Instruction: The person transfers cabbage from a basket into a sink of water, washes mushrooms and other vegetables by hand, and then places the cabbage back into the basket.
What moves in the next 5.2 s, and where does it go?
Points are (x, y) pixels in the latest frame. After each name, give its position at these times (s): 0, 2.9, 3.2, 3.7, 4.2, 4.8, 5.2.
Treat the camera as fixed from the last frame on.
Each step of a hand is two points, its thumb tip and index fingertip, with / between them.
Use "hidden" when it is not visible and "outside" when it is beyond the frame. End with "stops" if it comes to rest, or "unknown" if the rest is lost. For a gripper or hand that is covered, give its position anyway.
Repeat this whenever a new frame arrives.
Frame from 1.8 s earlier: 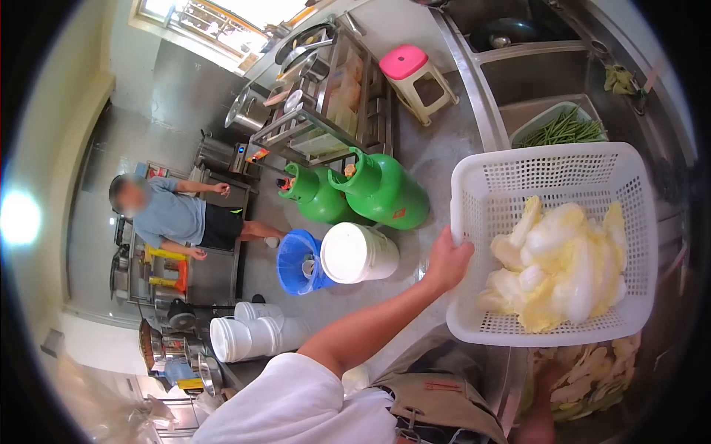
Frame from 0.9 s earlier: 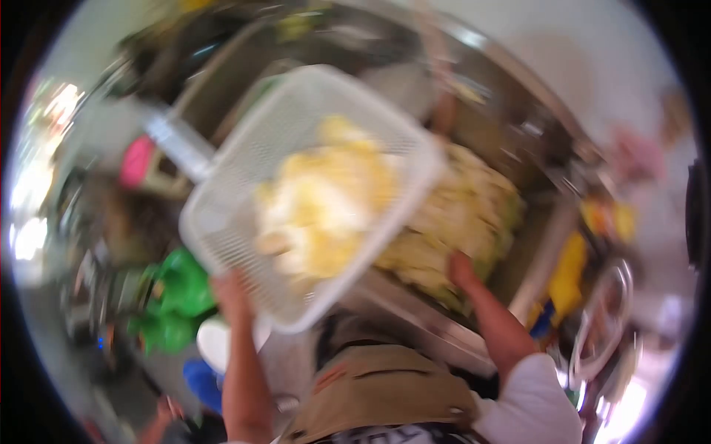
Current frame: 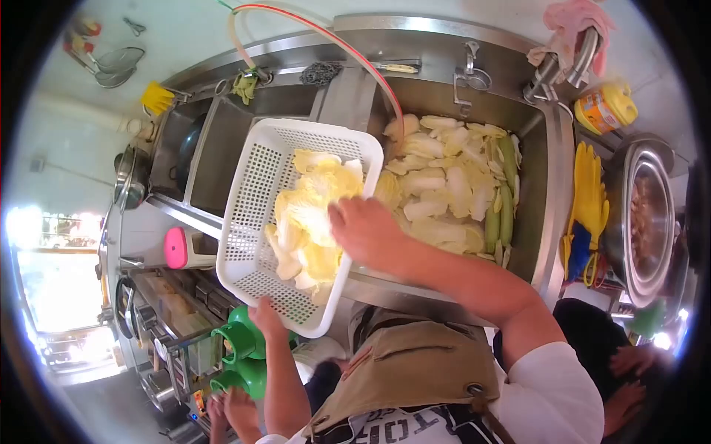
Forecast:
white perforated plastic basket: (298, 222) (288, 191) (295, 197) (299, 204) (298, 197) stops
pale yellow cabbage leaf: hidden (480, 183) (450, 185) (322, 206) (320, 194) hidden hidden
left hand: (261, 299)/(260, 294) (274, 274)/(264, 273) (275, 282)/(273, 275) (275, 282)/(272, 277) (278, 283)/(276, 277) (281, 278)/(277, 272) (279, 281)/(277, 279)
right hand: (342, 232)/(339, 208) (478, 223)/(479, 220) (490, 202)/(489, 195) (347, 253)/(333, 226) (430, 209)/(437, 201) (440, 222)/(442, 224) (461, 217)/(461, 216)

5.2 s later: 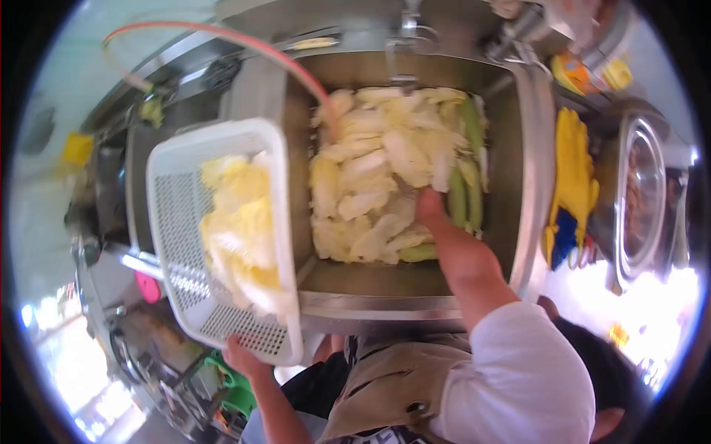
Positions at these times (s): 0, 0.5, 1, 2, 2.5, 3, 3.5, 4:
white perforated plastic basket: (226, 239) (245, 235) (218, 252) (223, 243) (221, 246) (232, 248) (234, 248) (229, 250)
pale yellow cabbage leaf: hidden hidden hidden hidden hidden hidden (390, 196) (335, 227)
right hand: (421, 201)/(420, 199) (396, 189)/(394, 187) (200, 272)/(179, 256) (423, 193)/(426, 196) (400, 209)/(408, 206) (375, 228)/(376, 213) (408, 214)/(408, 206) (388, 236)/(371, 222)

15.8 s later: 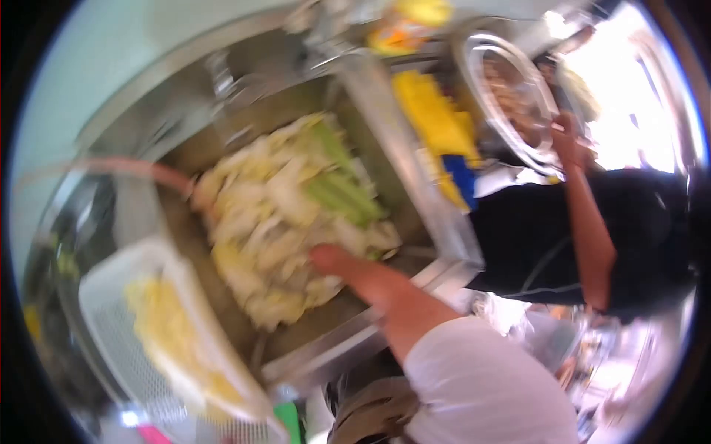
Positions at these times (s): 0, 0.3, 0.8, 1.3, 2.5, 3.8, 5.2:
white perforated plastic basket: (172, 344) (175, 349) (178, 355) (174, 355) (188, 357) (190, 360) (193, 360)
pale yellow cabbage leaf: (291, 255) (309, 271) (182, 331) hidden hidden hidden hidden
pale yellow cabbage leaf: hidden hidden hidden hidden hidden (263, 264) (195, 323)
left hand: (237, 435)/(230, 438) (221, 440)/(221, 436) (225, 442)/(216, 437) (221, 438)/(225, 433) (241, 443)/(231, 442) stops
right hand: (316, 265)/(314, 262) (329, 261)/(331, 259) (215, 348)/(221, 329) (273, 193)/(286, 180) (306, 211)/(305, 207) (263, 252)/(269, 241) (171, 281)/(172, 282)

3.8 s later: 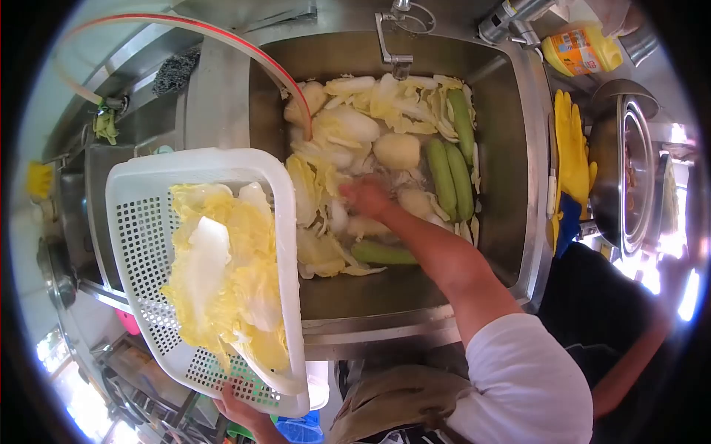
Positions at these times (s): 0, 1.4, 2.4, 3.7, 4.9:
pale yellow cabbage leaf: (337, 205) (254, 267) (246, 224) hidden hidden
right hand: (345, 194)/(354, 184) (270, 228)/(259, 218) (392, 191)/(399, 179) (415, 229)/(427, 217) (431, 219)/(433, 218)

